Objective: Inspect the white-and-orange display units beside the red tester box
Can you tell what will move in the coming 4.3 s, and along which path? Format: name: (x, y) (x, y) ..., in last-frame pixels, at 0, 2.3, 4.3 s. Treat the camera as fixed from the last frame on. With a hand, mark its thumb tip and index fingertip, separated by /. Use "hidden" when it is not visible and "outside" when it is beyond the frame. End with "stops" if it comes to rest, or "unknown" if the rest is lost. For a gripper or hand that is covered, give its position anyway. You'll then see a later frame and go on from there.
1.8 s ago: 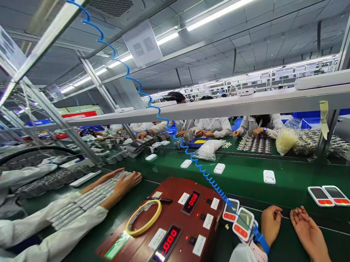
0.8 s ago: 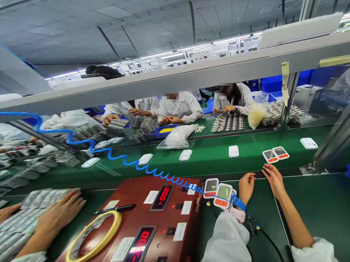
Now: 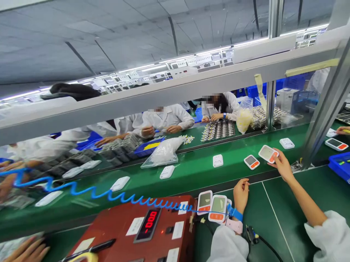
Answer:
white-and-orange display unit: (252, 162) (254, 199) (265, 199)
left hand: (247, 183)/(249, 180) (270, 195)/(253, 173) (256, 187)/(258, 185)
right hand: (273, 154)/(272, 148) (282, 175)/(279, 171) (271, 184)/(266, 171)

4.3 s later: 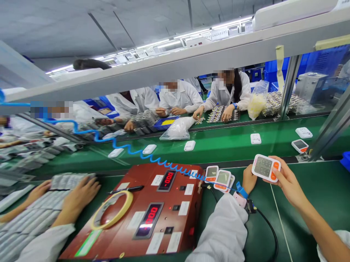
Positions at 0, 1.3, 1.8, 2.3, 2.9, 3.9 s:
white-and-orange display unit: (300, 146) (300, 146) (300, 146) (300, 146) (255, 150) (257, 152)

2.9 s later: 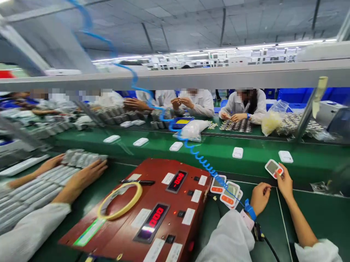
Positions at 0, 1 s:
white-and-orange display unit: (274, 169) (288, 174)
right hand: (276, 170)/(278, 163) (292, 175)/(288, 159)

